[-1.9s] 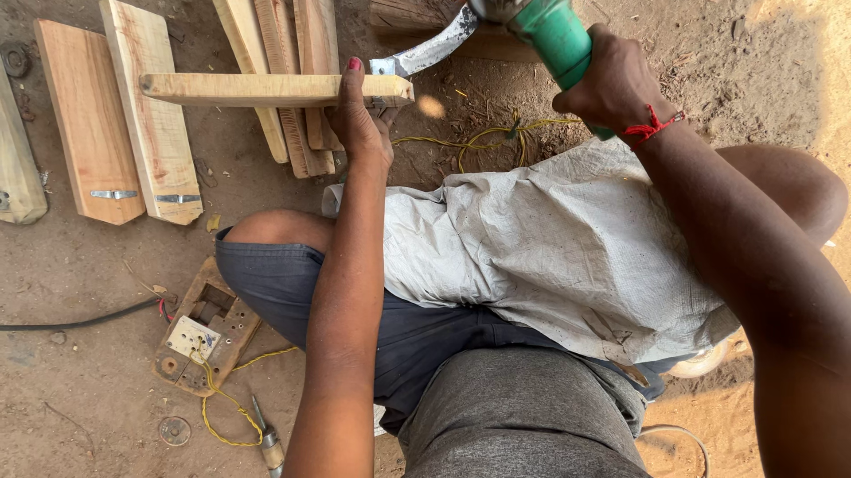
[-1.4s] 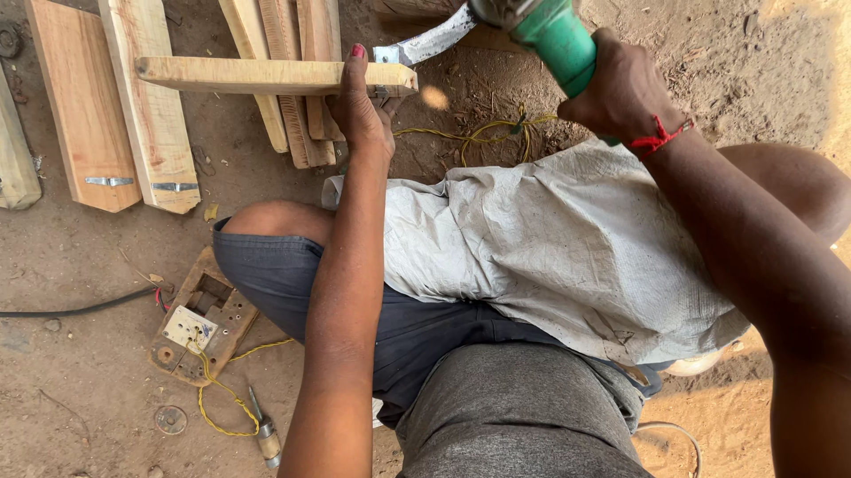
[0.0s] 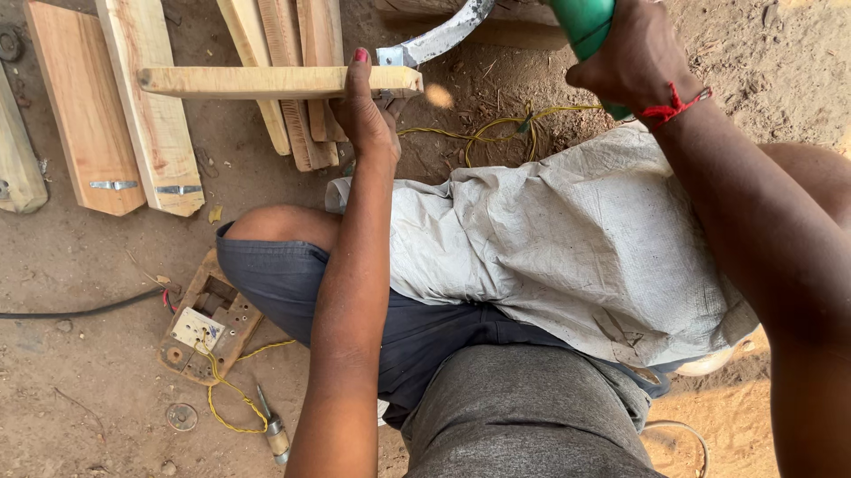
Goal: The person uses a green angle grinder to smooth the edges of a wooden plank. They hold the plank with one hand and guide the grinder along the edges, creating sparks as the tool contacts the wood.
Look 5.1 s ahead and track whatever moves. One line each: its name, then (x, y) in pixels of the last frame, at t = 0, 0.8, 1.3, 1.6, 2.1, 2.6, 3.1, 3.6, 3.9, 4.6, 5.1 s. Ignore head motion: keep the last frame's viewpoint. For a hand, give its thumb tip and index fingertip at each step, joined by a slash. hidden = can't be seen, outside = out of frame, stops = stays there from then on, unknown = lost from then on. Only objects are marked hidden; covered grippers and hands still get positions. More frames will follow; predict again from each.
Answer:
green angle grinder: (585, 21) (596, 9) (577, 8) (593, 1) (561, 19) outside (555, 10) (498, 51) (526, 10) outside outside
wooden plank with curved metal blade: (282, 82) (282, 83) (285, 86) (285, 82) (284, 74) (289, 77) (279, 66) (268, 77) (266, 82) (265, 95) (257, 92)
left hand: (363, 58)/(361, 51) (361, 60)/(360, 53) (363, 63)/(358, 59) (366, 57)/(361, 53) (368, 45)/(363, 44) (379, 42)/(346, 45) (399, 40)/(347, 42) (363, 48)/(327, 52) (357, 62)/(316, 61) (339, 78)/(325, 70) (319, 64)/(324, 73)
right hand: (576, 69)/outside (577, 47)/outside (571, 41)/outside (580, 43)/outside (585, 83)/(614, 30) (571, 72)/(606, 22) (563, 86)/(582, 36) (514, 131)/(527, 73) (545, 96)/(560, 47) (571, 6)/outside (573, 40)/outside

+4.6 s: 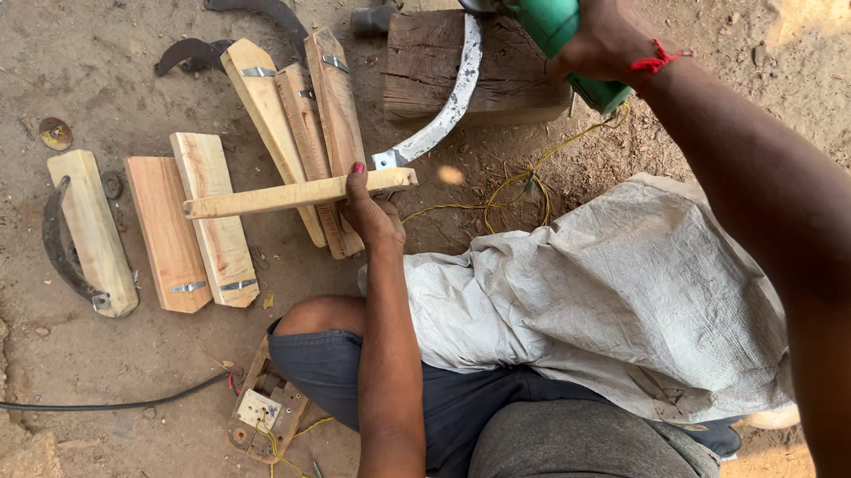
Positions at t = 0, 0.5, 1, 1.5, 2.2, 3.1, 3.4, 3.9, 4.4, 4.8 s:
green angle grinder: (551, 21) (547, 45) (537, 76) (498, 121) (501, 124) (536, 11) (532, 22) (516, 107) (516, 121) (543, 65)
wooden plank with curved metal blade: (300, 194) (294, 193) (302, 181) (311, 171) (295, 174) (279, 198) (277, 197) (285, 186) (273, 181) (264, 186)
left hand: (360, 171)/(349, 163) (341, 164)/(349, 165) (347, 144)/(353, 143) (362, 130)/(364, 129) (393, 142)/(341, 149) (385, 170)/(375, 166) (387, 167)/(361, 166) (403, 153)/(383, 155) (394, 158)/(351, 154) (395, 167)/(371, 157)
right hand: (557, 76)/(568, 15) (566, 102)/(572, 46) (559, 140)/(574, 88) (534, 188)/(542, 129) (525, 194)/(535, 132) (549, 79)/(570, 25) (548, 94)/(564, 45) (536, 177)/(541, 128) (537, 196)/(545, 144) (567, 138)/(579, 92)

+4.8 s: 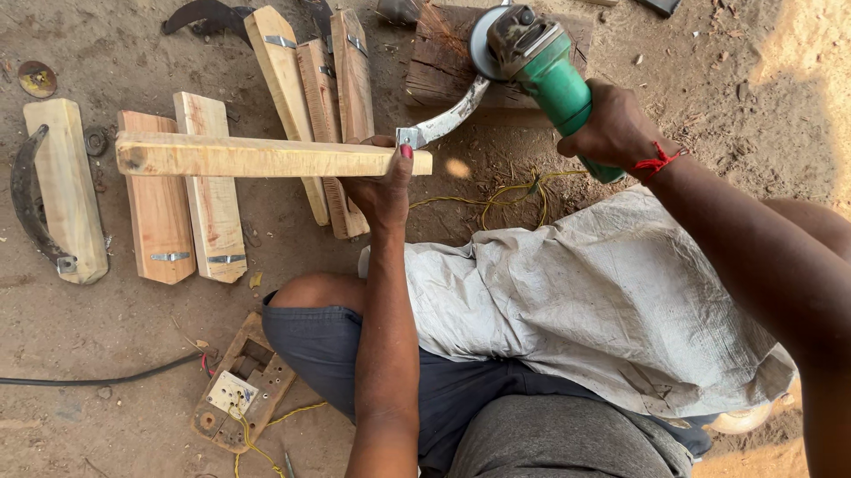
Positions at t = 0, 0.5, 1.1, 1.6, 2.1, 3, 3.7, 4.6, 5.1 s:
green angle grinder: (552, 80) (527, 105) (624, 27) (630, 14) (597, 52) (615, 39) (578, 55) (548, 101) (550, 91)
wooden plank with curved metal blade: (274, 158) (271, 159) (281, 108) (487, 223) (518, 260) (535, 257) (511, 243) (480, 232) (497, 249)
left hand: (409, 155)/(383, 144) (404, 154)/(381, 145) (322, 157)/(273, 66) (509, 246)/(493, 219) (553, 275)/(495, 240) (569, 269)/(504, 242) (539, 261)/(495, 219) (506, 245)/(495, 227) (515, 257)/(501, 238)
right hand: (568, 149)/(582, 109) (548, 170)/(550, 123) (617, 113)/(631, 71) (610, 88)/(629, 50) (602, 117)/(620, 61) (609, 110)/(633, 63) (585, 121)/(601, 69) (583, 151)/(574, 100) (579, 147)/(573, 96)

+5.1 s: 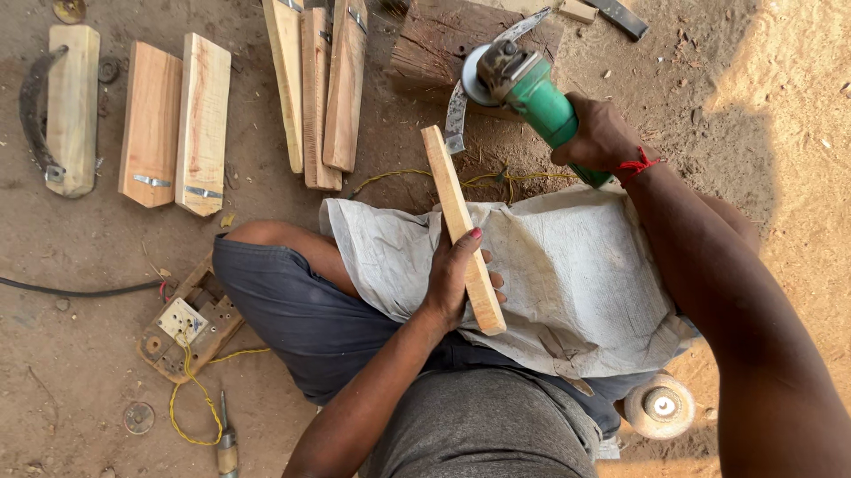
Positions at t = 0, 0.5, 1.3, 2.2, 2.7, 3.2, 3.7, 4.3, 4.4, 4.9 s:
green angle grinder: (537, 101) (526, 104) (526, 104) (553, 76) (510, 123) (548, 63) (525, 106) (576, 46) (578, 67) (528, 125)
wooden plank with curved metal blade: (463, 228) (477, 245) (489, 254) (282, 132) (289, 122) (287, 118) (286, 112) (304, 174) (393, 228) (462, 237)
left hand: (475, 234)/(470, 222) (493, 247)/(482, 232) (501, 252)/(494, 244) (313, 122)/(266, 110) (288, 106)/(262, 104) (287, 103)/(265, 102) (283, 91)/(267, 100) (367, 168)/(310, 123) (424, 219)/(383, 178) (480, 252)/(473, 238)
right hand: (557, 156)/(558, 109) (548, 158)/(552, 114) (545, 163)/(556, 122) (550, 145)/(561, 107) (529, 186)/(531, 134) (557, 126)/(575, 85) (537, 167)/(548, 127) (570, 97)/(584, 40) (581, 124)/(590, 78) (562, 174)/(550, 134)

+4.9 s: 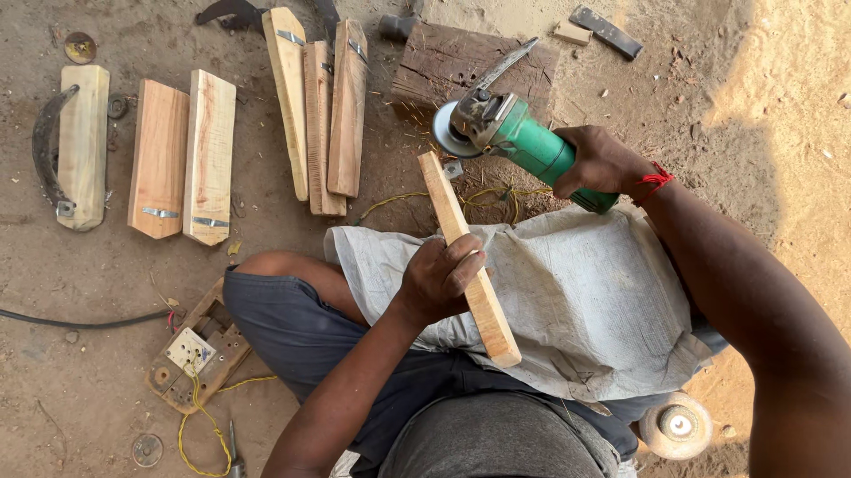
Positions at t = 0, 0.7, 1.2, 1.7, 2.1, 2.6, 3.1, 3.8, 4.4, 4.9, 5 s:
green angle grinder: (528, 143) (549, 86) (571, 79) (562, 83) (520, 149) (548, 109) (536, 113) (526, 100) (553, 83) (500, 112) (504, 111)
wooden plank with curved metal blade: (468, 259) (487, 254) (486, 249) (276, 174) (283, 177) (271, 176) (444, 238) (458, 258) (324, 135) (326, 120) (335, 126)
left hand: (486, 273)/(479, 260) (515, 261)/(494, 238) (519, 252)/(483, 219) (305, 159)/(279, 162) (287, 163)/(261, 162) (277, 159)/(266, 168) (462, 258)/(454, 244) (483, 279)/(467, 258) (362, 138)/(315, 107) (377, 133)/(331, 91) (392, 145)/(345, 95)
right hand: (564, 191)/(550, 151) (559, 145)/(574, 110) (570, 135)/(591, 100) (558, 141)/(573, 109) (543, 206)/(540, 158) (561, 161)/(572, 123) (555, 173)/(555, 135) (544, 153)/(557, 120) (551, 145)/(559, 108) (525, 171)/(526, 124) (528, 171)/(529, 126)

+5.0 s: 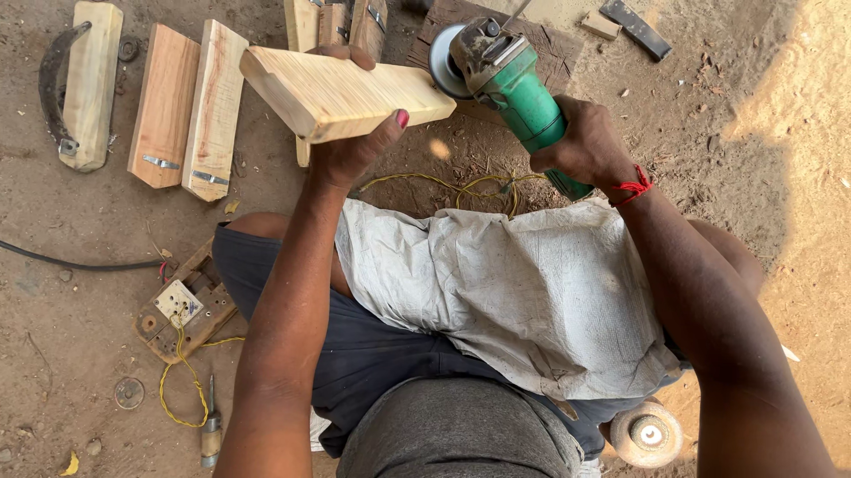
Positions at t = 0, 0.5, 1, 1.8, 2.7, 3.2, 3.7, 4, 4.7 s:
green angle grinder: (523, 101) (518, 100) (532, 85) (527, 111) (557, 87) (621, 69) (517, 141) (566, 105) (562, 89)
wooden plank with curved metal blade: (346, 93) (345, 95) (324, 90) (413, 169) (452, 228) (412, 228) (295, 141) (291, 134) (319, 141)
left hand: (402, 120)/(360, 63) (397, 115)/(353, 66) (355, 95)/(326, 64) (439, 196)/(420, 155) (472, 250)/(463, 226) (446, 234)/(408, 193) (289, 128)/(280, 120) (282, 122)/(283, 117) (282, 118)/(291, 132)
right hand: (540, 166)/(547, 119) (537, 160)/(543, 114) (544, 153)/(556, 109) (553, 170)/(557, 130) (563, 147)/(580, 110) (599, 126)/(623, 102) (539, 201)/(539, 153) (578, 163)/(590, 125) (563, 155)/(581, 118)

